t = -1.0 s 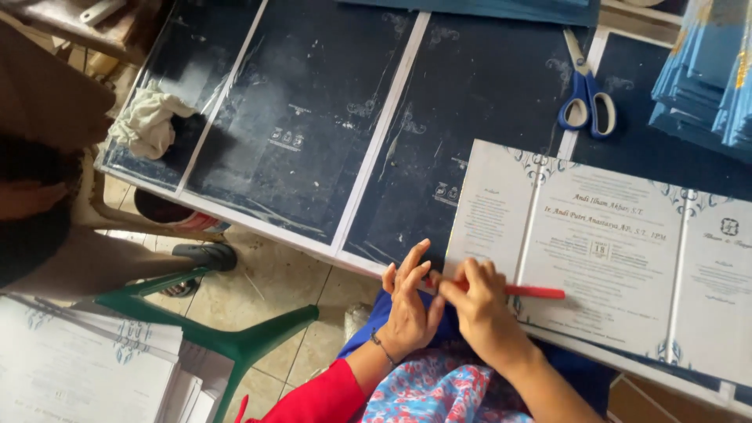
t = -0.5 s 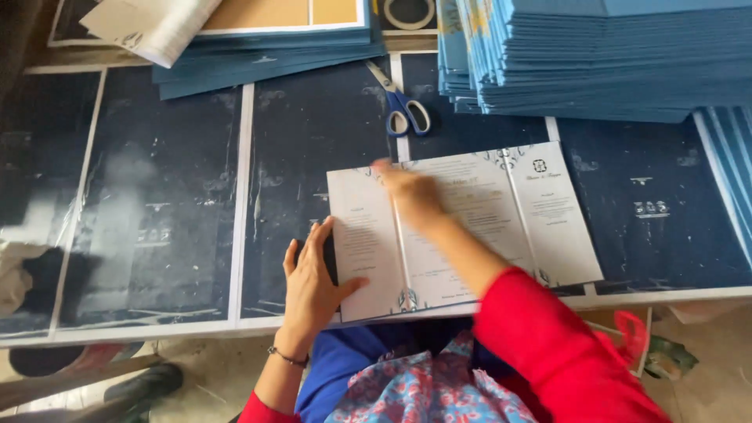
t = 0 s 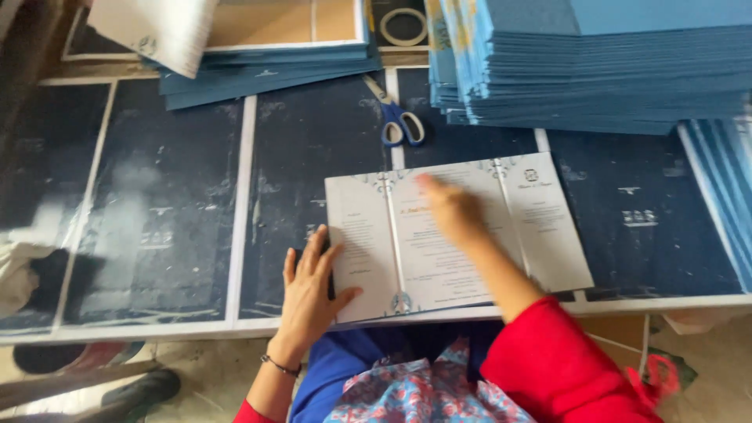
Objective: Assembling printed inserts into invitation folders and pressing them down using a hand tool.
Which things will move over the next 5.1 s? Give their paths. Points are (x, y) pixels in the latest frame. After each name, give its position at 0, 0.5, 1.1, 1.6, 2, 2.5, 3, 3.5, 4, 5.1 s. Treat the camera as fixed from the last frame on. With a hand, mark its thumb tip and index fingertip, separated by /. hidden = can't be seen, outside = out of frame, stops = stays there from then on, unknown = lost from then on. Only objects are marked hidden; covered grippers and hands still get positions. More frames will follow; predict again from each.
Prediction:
red hand tool: (432, 192) (353, 189) (329, 307) (522, 290) (574, 307) (571, 300) (507, 212) (495, 195) (536, 194) (649, 365)
left hand: (362, 294)/(340, 246) (353, 326)/(332, 270) (355, 254)/(343, 217) (398, 260)/(374, 216) (408, 278)/(397, 234) (391, 275)/(367, 230) (368, 264)/(340, 230) (346, 255)/(335, 229) (351, 260)/(338, 236) (383, 267)/(355, 217)
right hand: (428, 193)/(421, 183) (362, 195)/(345, 183) (343, 322)/(328, 305) (515, 296)/(515, 274) (575, 291)/(578, 269) (568, 288)/(572, 268) (499, 186)/(498, 168) (498, 162)/(493, 159) (533, 169)/(542, 165) (654, 320)/(646, 324)

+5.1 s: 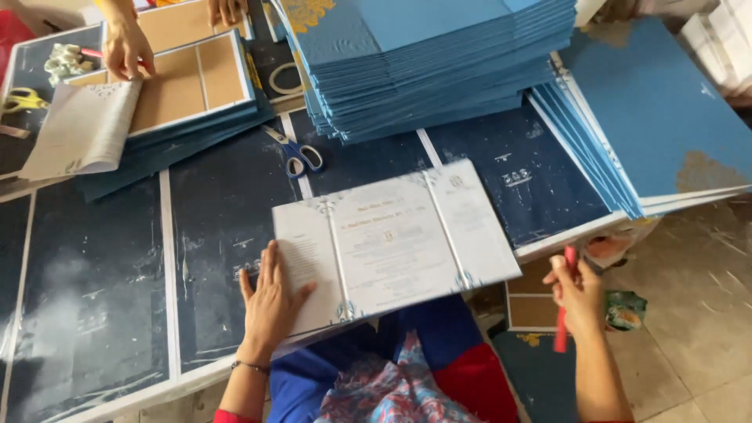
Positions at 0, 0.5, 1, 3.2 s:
red hand tool: (565, 298) outside (716, 264) (534, 248)
invitation folder with white printed insert: (394, 244) (577, 273) (728, 112) hidden
blue folder with brown cardboard panels: (176, 85) (176, 85) (176, 85) (420, 129)
curled white insert sheet: (82, 127) (82, 127) (82, 127) (86, 263)
left hand: (312, 283)/(275, 248) (300, 272)/(281, 244) (298, 266)/(283, 241) (363, 78)/(353, 90)
right hand: (556, 258)/(553, 265) (750, 349)/(718, 347) outside (517, 208)/(508, 224)

